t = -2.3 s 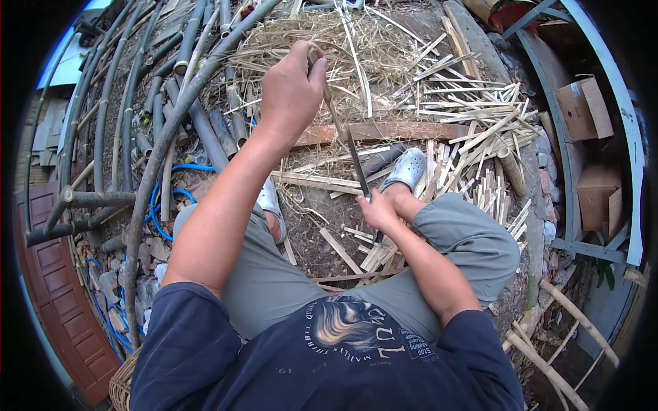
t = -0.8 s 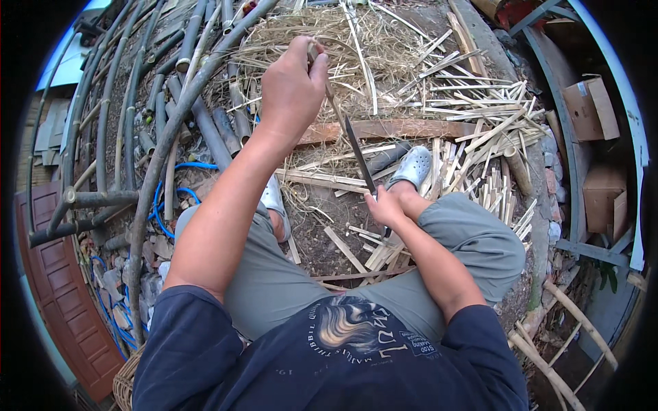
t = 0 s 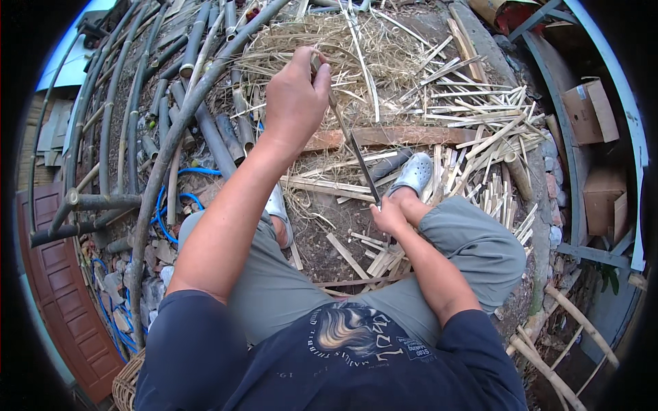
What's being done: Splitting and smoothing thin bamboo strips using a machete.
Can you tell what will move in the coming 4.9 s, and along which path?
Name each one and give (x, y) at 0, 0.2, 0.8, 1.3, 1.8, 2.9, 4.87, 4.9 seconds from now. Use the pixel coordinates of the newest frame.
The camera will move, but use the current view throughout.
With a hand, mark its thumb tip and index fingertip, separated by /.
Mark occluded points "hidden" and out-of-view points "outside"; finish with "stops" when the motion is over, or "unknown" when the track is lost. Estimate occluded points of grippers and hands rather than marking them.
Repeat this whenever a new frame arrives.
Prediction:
dark-bladed machete: (369, 180) (367, 179) (395, 118) (380, 130) (385, 136) (363, 160) (376, 139) (376, 136)
right hand: (371, 200)/(382, 196) (369, 200)/(379, 200) (381, 175)/(386, 171) (378, 190)/(384, 185) (379, 193)/(384, 194) (369, 196)/(376, 196) (377, 187)/(384, 186) (375, 190)/(382, 188)

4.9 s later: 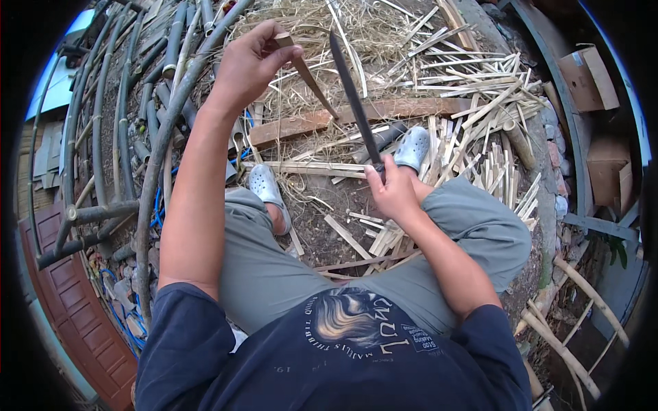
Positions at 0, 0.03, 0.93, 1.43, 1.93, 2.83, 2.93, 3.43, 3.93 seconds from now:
dark-bladed machete: (361, 118) (361, 116) (380, 110) (385, 103) (380, 103) (355, 144) (351, 146) (357, 127) (363, 119)

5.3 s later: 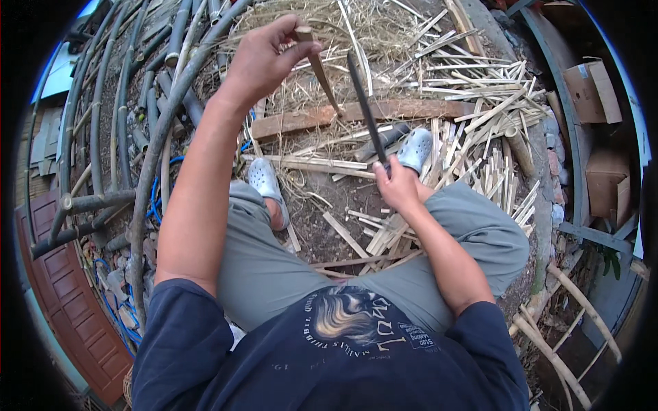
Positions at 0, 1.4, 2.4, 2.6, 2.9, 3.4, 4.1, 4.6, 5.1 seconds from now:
dark-bladed machete: (369, 121) (373, 161) (369, 142) (371, 148) (369, 159) (366, 132) (367, 141) (369, 151) (372, 153)
thin bamboo strip: (323, 79) (324, 83) (318, 87) (317, 92) (321, 95) (318, 93) (315, 95) (317, 95) (325, 82)
left hand: (311, 45)/(304, 40) (314, 52)/(305, 44) (297, 61)/(297, 55) (300, 69)/(301, 62) (301, 75)/(302, 65) (300, 77)/(301, 67) (295, 80)/(297, 69) (296, 82)/(299, 70) (315, 39)/(306, 32)

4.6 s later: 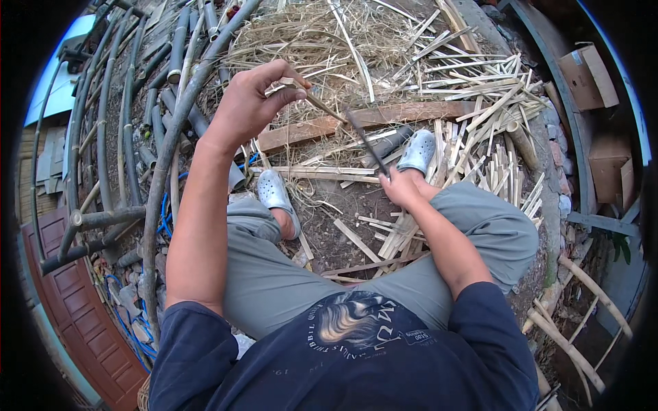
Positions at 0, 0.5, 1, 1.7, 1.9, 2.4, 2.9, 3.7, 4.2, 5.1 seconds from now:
dark-bladed machete: (373, 155) (377, 157) (396, 144) (388, 135) (384, 118) (376, 132) (368, 152) (376, 150) (380, 134) (368, 158)
thin bamboo strip: (319, 104) (326, 91) (326, 82) (328, 81) (327, 81) (325, 85) (326, 85) (327, 85) (328, 89) (329, 91)
left hand: (298, 92)/(300, 81) (313, 50)/(303, 44) (308, 37)/(303, 36) (311, 37)/(308, 37) (313, 36)/(309, 36) (306, 39)/(302, 39) (310, 36)/(304, 38) (327, 46)/(305, 46) (335, 47)/(310, 47) (323, 52)/(308, 50)
right hand: (381, 172)/(390, 173) (380, 173)/(390, 173) (389, 173)/(394, 176) (382, 172)/(385, 177) (378, 174)/(386, 172) (371, 171)/(381, 172) (372, 180)/(382, 174) (371, 164)/(376, 167) (379, 160)/(385, 158) (367, 182)/(374, 183)

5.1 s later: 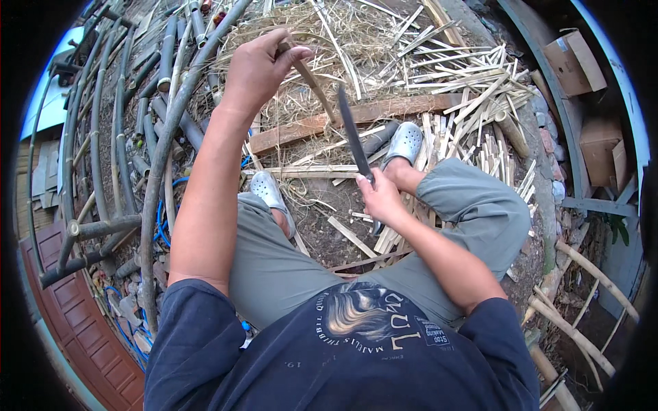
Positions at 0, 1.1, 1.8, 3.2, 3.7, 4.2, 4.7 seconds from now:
dark-bladed machete: (358, 152) (365, 111) (359, 151) (358, 126) (354, 124) (362, 158) (376, 148)
left hand: (307, 50)/(293, 49) (306, 46)/(288, 47) (309, 38)/(285, 46) (303, 35)/(284, 44) (311, 35)/(290, 46) (321, 29)/(303, 19) (328, 34)/(319, 29)
right hand: (358, 175)/(365, 176) (359, 164)/(368, 161) (361, 174)/(368, 173) (357, 160)/(366, 161) (355, 161)/(365, 161) (362, 168)/(368, 172) (373, 156)/(376, 162)

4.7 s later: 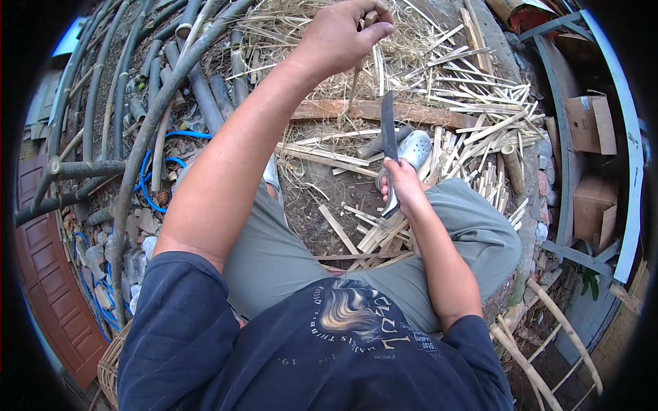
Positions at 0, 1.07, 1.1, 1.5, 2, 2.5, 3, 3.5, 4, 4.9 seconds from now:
dark-bladed machete: (390, 149) (365, 154) (363, 154) (364, 154) (379, 121) (374, 126) (369, 118) (374, 111) (360, 148) (330, 113)
thin bamboo strip: (358, 70) (359, 64) (355, 62) (349, 63) (352, 62) (347, 60) (345, 59) (343, 57) (350, 65) (347, 75)
left hand: (396, 27)/(385, 18) (382, 22)/(373, 23) (379, 21)/(371, 22) (369, 20)/(365, 20) (375, 20)/(364, 20) (367, 16)/(357, 20) (364, 15)/(355, 14) (343, 12)/(343, 7) (339, 20)/(342, 17) (301, 27)/(307, 16)
right hand: (385, 157)/(386, 163) (362, 173)/(371, 175) (362, 172)/(371, 174) (363, 168)/(369, 173) (367, 154)/(374, 159) (365, 157)/(374, 158) (360, 156)/(368, 158) (365, 145)/(372, 148) (355, 172)/(363, 172) (330, 157)/(340, 152)

